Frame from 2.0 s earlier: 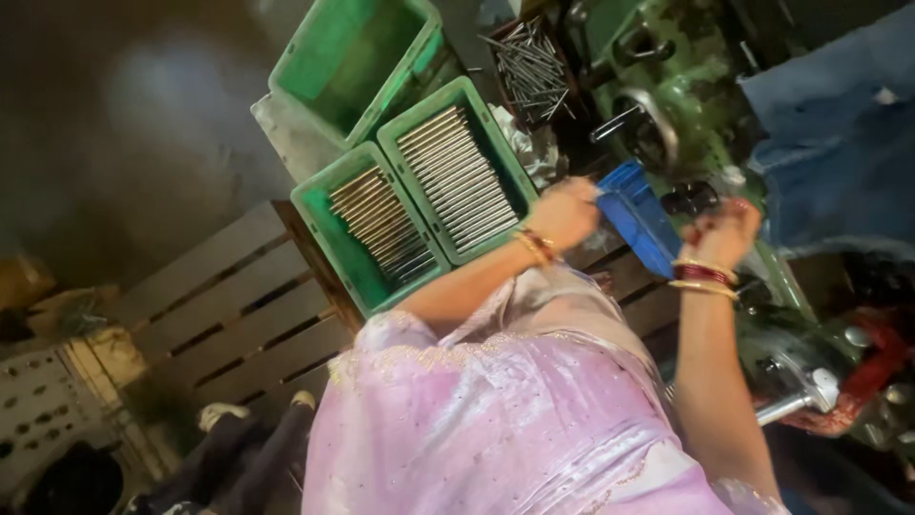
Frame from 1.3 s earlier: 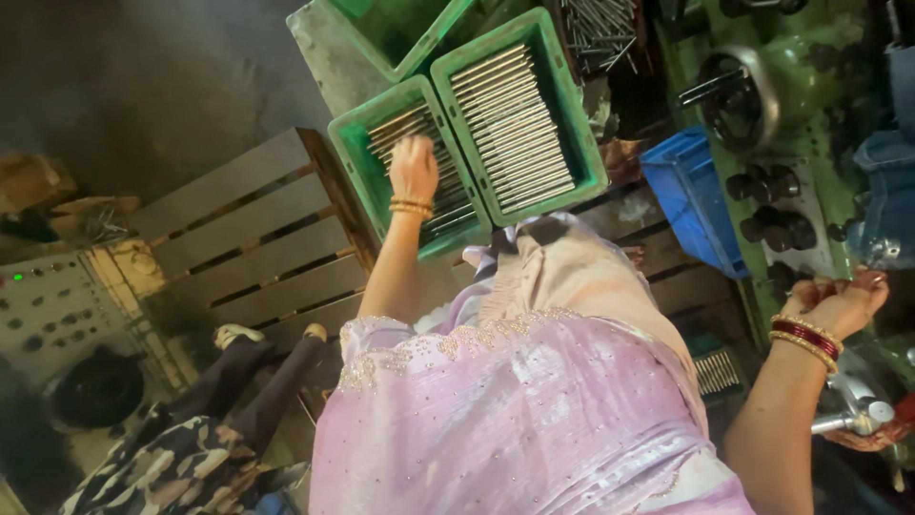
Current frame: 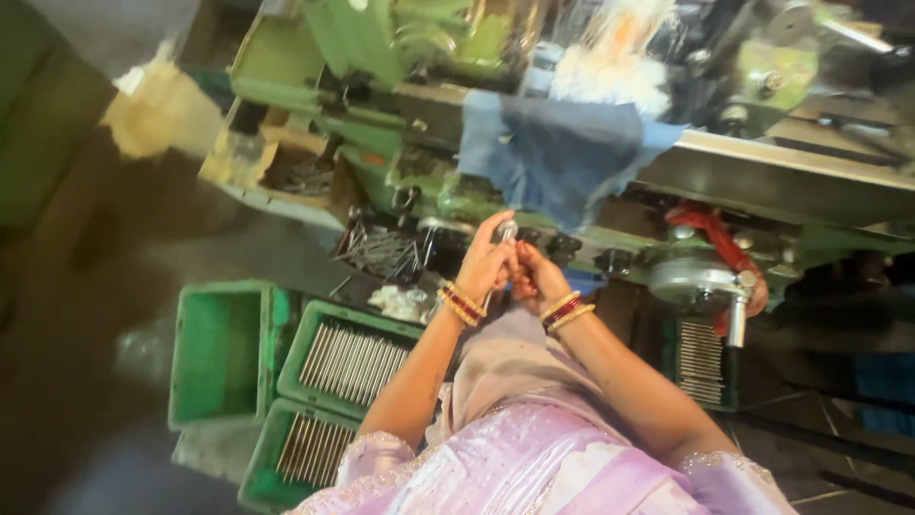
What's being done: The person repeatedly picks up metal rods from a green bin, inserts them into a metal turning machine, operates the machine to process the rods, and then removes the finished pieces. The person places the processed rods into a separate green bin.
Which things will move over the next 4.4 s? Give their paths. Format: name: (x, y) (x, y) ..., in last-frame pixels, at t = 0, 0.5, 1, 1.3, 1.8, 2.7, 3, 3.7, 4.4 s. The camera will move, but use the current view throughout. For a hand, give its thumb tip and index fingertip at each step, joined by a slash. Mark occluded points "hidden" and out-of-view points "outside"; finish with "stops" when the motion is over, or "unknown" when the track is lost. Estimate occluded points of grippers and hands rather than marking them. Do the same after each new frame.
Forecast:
steel rod: (495, 279) (449, 231) (430, 281) (414, 266) (344, 315) (356, 290) (411, 251) (516, 121) outside
small metal clamp ring: (506, 230) (484, 231) (472, 309) (420, 264) (344, 310) (357, 286) (413, 248) (518, 117) outside
tailstock lever with black knob: (855, 34) (855, 34) (855, 34) (855, 34) (855, 34) (855, 34) (855, 34) (847, 17) (837, 22)
left hand: (509, 243)/(508, 213) (496, 235)/(489, 225) (491, 293)/(474, 295) (436, 251)/(413, 266) (361, 288)/(351, 308) (375, 269)/(363, 284) (434, 231)/(418, 250) outside outside
right hand: (522, 238)/(517, 252) (489, 228)/(492, 246) (473, 296)/(493, 320) (584, 216)/(576, 225) (742, 397)/(734, 403) (754, 351)/(746, 354) (788, 330)/(786, 331) (885, 45)/(890, 31) (863, 62)/(863, 53)

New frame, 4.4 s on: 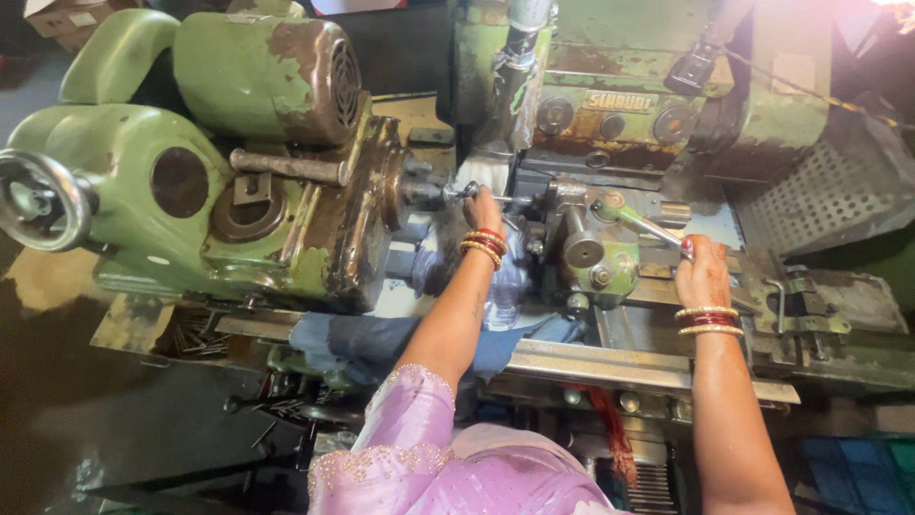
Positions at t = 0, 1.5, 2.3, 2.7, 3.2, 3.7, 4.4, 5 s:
steel rod: (470, 196) (476, 193) (458, 192) (448, 197) (487, 198) (487, 200) (464, 202) (464, 202)
steel rod: (503, 199) (503, 199) (496, 206) (484, 206) (486, 216) (483, 219) (355, 327) (226, 436)
small metal clamp ring: (470, 190) (474, 188) (460, 188) (444, 196) (449, 193) (450, 197) (416, 200) (416, 200)
small metal clamp ring: (449, 193) (449, 193) hidden hidden hidden hidden hidden (203, 408)
left hand: (480, 180)/(482, 187) (484, 178)/(479, 181) (469, 172)/(452, 189) (458, 174)/(463, 180) (458, 167)/(463, 173) (455, 171)/(466, 176) (490, 248)/(471, 233) (215, 388)/(211, 383)
right hand: (689, 249)/(687, 240) (691, 251)/(689, 240) (676, 259)/(682, 254) (695, 242)/(697, 232) (672, 267)/(677, 261) (680, 271)/(683, 262) (777, 426)/(772, 422) (499, 464)/(496, 452)

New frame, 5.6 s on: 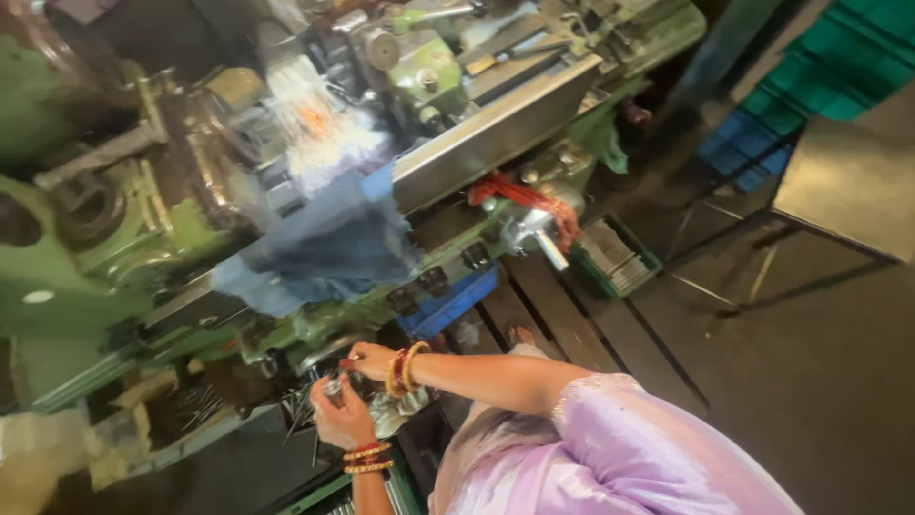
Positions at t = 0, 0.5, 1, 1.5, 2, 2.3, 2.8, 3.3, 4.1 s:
steel rod: (337, 396) (351, 387) (344, 477) hidden hidden hidden hidden hidden hidden
steel rod: hidden hidden hidden hidden hidden outside outside (347, 406) (305, 450)
small metal clamp ring: (333, 388) (365, 365) (377, 255) (406, 239) (433, 223) (426, 230) (389, 307) (341, 380) (364, 411)
left hand: (345, 374)/(327, 377) (364, 366)/(345, 358) (360, 461)/(348, 453) outside outside outside outside (346, 394)/(330, 384) (361, 406)/(348, 425)
right hand: (330, 364)/(339, 365) (367, 349)/(375, 363) (391, 258)/(391, 254) (447, 213)/(455, 219) (441, 216)/(446, 226) (436, 225)/(443, 233) (406, 304)/(410, 306) (361, 367)/(367, 376) (378, 390)/(394, 399)

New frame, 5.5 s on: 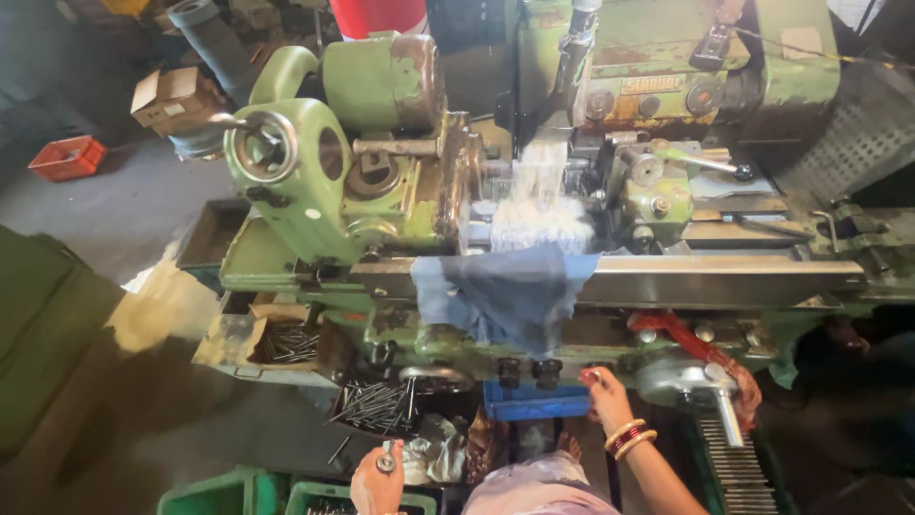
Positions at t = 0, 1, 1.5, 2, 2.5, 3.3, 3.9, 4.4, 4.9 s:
steel rod: (532, 164) (532, 164) (532, 164) (532, 164) (532, 164) (549, 179) (549, 180) (550, 185) (462, 249)
steel rod: (385, 466) (502, 243) (545, 161) (545, 159) (543, 160) (522, 172) (550, 163) (557, 164) (564, 163)
small metal clamp ring: (385, 462) (544, 171) (540, 167) (539, 165) (538, 165) (518, 180) (519, 175) (518, 176) (501, 174)
left hand: (398, 441)/(390, 458) (554, 158)/(551, 170) (545, 156)/(548, 167) (545, 155)/(547, 162) (544, 156)/(546, 167) (526, 163)/(531, 180) (518, 155)/(529, 160) (523, 155)/(532, 163) (552, 213)/(531, 195)
right hand: (583, 372)/(581, 375) (739, 188)/(733, 174) (741, 194)/(738, 184) (741, 197)/(738, 185) (741, 197)/(736, 184) (744, 189)/(744, 184) (732, 205)/(735, 200) (817, 219)/(807, 182) (805, 325)/(799, 309)

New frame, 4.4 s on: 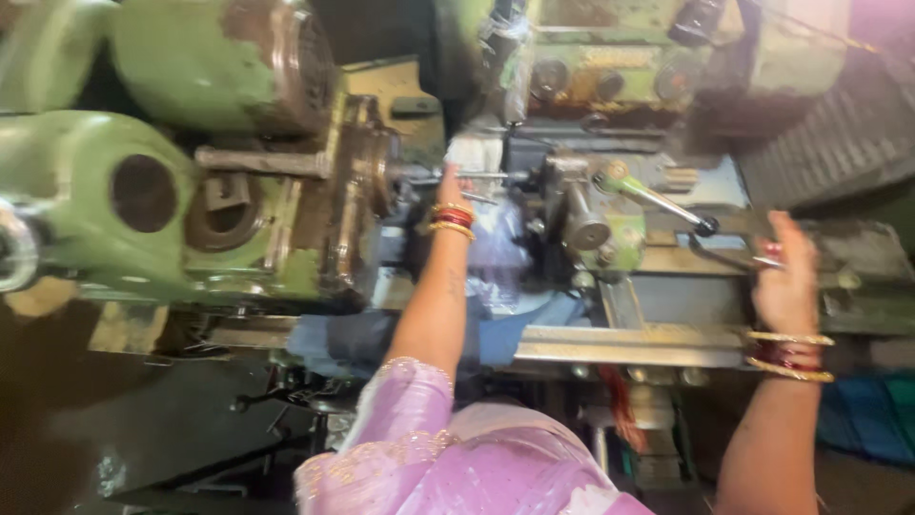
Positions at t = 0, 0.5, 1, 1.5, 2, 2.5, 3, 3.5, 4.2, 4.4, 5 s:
steel rod: (475, 197) (361, 287) (212, 405) (357, 469) (374, 470) (370, 467) outside hidden hidden hidden hidden
steel rod: (482, 176) (463, 176) stops
small metal clamp ring: hidden hidden (188, 406) (362, 446) (385, 447) (363, 452) (489, 357) (529, 366) (523, 377) (520, 381) (363, 450)
small metal clamp ring: (440, 173) (419, 179) stops
left hand: (447, 144)/(459, 153) (478, 229)/(453, 204) (193, 400)/(197, 398) (374, 445)/(360, 436) (392, 448)/(376, 441) (374, 442)/(375, 439) outside outside outside outside outside/(310, 503)
right hand: (772, 264)/(771, 221) (734, 385)/(731, 367) (534, 421)/(529, 415) (374, 440)/(368, 449) (395, 431)/(397, 450) (372, 449)/(375, 450) (502, 373)/(506, 361) (550, 376)/(541, 365) (541, 383)/(535, 383) (536, 393)/(535, 386) (378, 460)/(383, 462)

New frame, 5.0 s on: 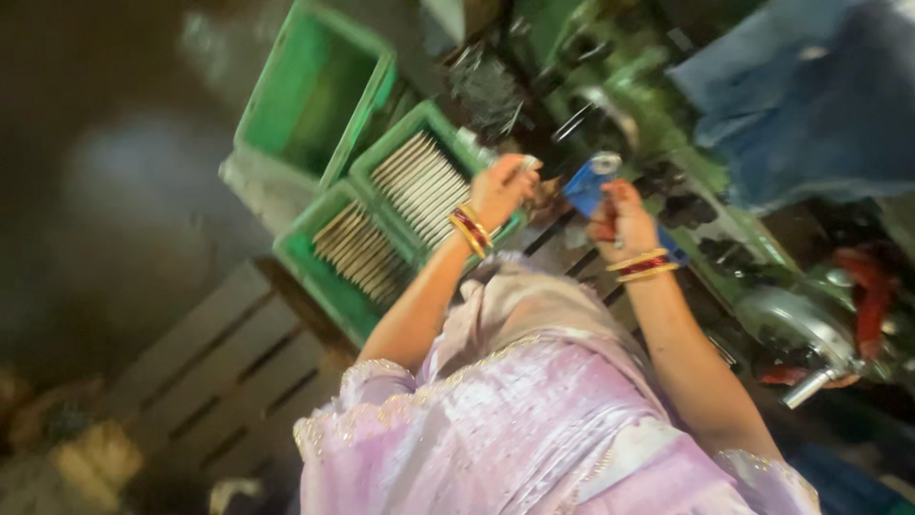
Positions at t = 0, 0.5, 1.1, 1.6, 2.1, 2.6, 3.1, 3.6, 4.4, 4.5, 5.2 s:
steel rod: (520, 170) (568, 174) (600, 126) (566, 148) (508, 138) (462, 130) (882, 60) outside outside outside outside
small metal clamp ring: (606, 164) (604, 131) (620, 123) (598, 148) (525, 135) (467, 126) (891, 56) outside outside outside outside
left hand: (529, 175)/(534, 163) (594, 146)/(606, 113) (620, 132)/(624, 103) (621, 153)/(592, 147) (467, 105)/(446, 127) (498, 120)/(470, 138) outside outside outside outside outside
right hand: (613, 184)/(615, 190) (624, 141)/(611, 149) (634, 112)/(610, 135) (683, 148)/(649, 163) (693, 402)/(685, 415) (821, 443)/(813, 437) outside outside outside outside outside

